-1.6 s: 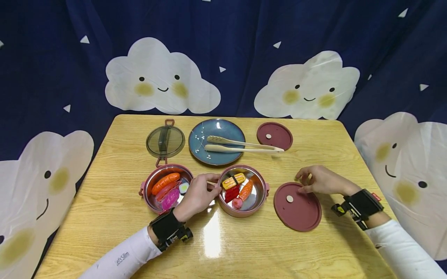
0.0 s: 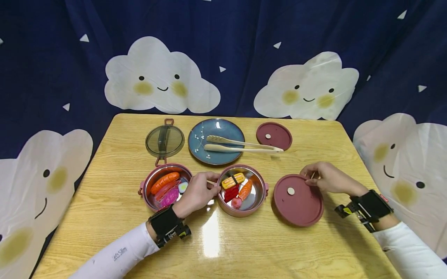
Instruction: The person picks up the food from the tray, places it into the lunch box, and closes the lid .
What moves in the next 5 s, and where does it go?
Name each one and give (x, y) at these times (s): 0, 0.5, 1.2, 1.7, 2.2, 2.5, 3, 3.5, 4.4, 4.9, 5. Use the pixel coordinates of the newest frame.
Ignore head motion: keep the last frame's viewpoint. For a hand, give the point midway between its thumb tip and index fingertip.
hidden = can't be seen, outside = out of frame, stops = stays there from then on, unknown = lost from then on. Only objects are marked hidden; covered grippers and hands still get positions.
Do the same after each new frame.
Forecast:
maroon round lid with white valve: (298, 200) (291, 192) (267, 188) (254, 188) (245, 187) (243, 186) stops
left hand: (223, 182) (223, 183) (223, 182) (225, 180) (225, 180) (226, 181) (225, 181) (225, 179) (236, 190) stops
right hand: (306, 181) (301, 175) (281, 172) (269, 172) (261, 171) (258, 170) (256, 171) (253, 170) (243, 193) stops

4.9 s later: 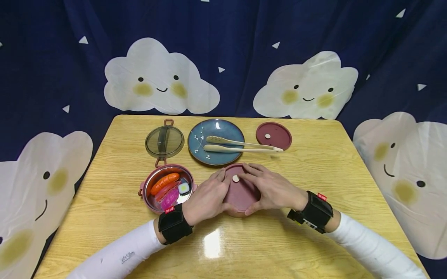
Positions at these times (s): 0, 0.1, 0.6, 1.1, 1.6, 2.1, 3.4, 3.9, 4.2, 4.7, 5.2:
maroon round lid with white valve: (274, 136) (274, 136) (274, 136) (274, 136) (274, 136) (274, 136) (274, 136) (273, 136) (274, 135) (276, 136) (284, 135)
left hand: (237, 193) (236, 193) (235, 193) (236, 191) (233, 187) (198, 170) (147, 178) stops
right hand: (242, 194) (242, 194) (242, 194) (243, 194) (247, 185) (264, 151) (291, 133) (290, 135) (290, 138) (293, 137) (301, 134)

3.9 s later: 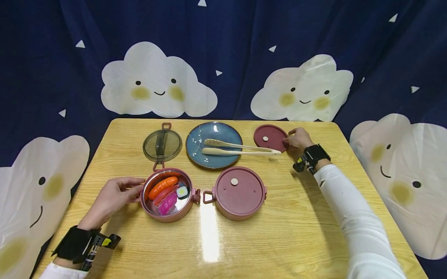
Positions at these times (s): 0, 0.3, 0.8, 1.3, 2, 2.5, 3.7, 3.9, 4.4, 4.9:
maroon round lid with white valve: (271, 138) (271, 138) (274, 138) (282, 137) (287, 125) (276, 125) (233, 147) (224, 153) (206, 160) (191, 171)
right hand: (288, 137) (288, 140) (291, 139) (299, 136) (304, 125) (294, 123) (253, 138) (243, 141) (225, 145) (209, 155)

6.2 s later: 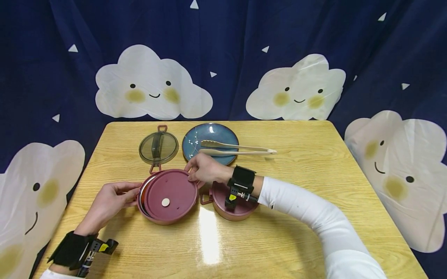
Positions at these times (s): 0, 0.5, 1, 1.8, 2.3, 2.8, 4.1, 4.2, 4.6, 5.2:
left hand: (143, 188) (147, 187) (147, 189) (146, 187) (146, 187) (152, 188) (160, 199) (160, 199) (160, 200) (159, 196)
right hand: (189, 177) (184, 177) (183, 177) (182, 177) (181, 176) (168, 180) (170, 196) (171, 196) (172, 197) (170, 191)

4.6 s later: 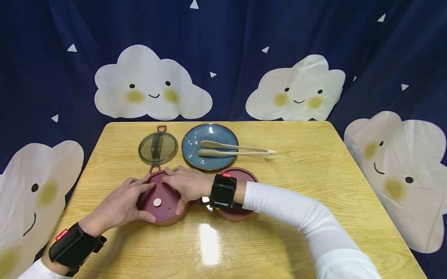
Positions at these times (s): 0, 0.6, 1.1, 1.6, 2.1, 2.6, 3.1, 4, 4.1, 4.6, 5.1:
maroon round lid with white valve: (163, 197) (162, 196) (163, 196) (163, 196) (163, 195) (162, 195) (161, 191) (175, 180) (178, 180) (199, 178) (220, 179)
pink lunch box tier with sausage and toy food: (166, 222) (166, 222) (166, 222) (166, 222) (165, 221) (164, 222) (163, 219) (176, 210) (179, 210) (200, 208) (220, 209)
left hand: (159, 201) (158, 197) (149, 187) (147, 189) (146, 188) (145, 187) (142, 184) (153, 173) (156, 172) (177, 171) (198, 173)
right hand: (171, 198) (170, 192) (183, 192) (188, 193) (189, 194) (188, 192) (187, 185) (198, 170) (201, 169) (220, 167) (240, 167)

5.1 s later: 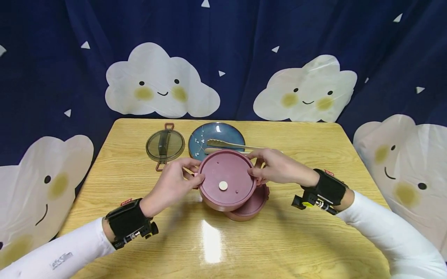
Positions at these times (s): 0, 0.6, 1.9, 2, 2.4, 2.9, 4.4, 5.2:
maroon round lid with white valve: (227, 178) (243, 181) stops
pink lunch box tier with sausage and toy food: (226, 208) (241, 210) stops
left hand: (205, 171) (222, 175) (225, 177) (224, 175) (219, 179) (219, 187) (215, 193) (218, 194)
right hand: (247, 167) (261, 168) (264, 172) (265, 171) (272, 176) (268, 190) (270, 195) (266, 195)

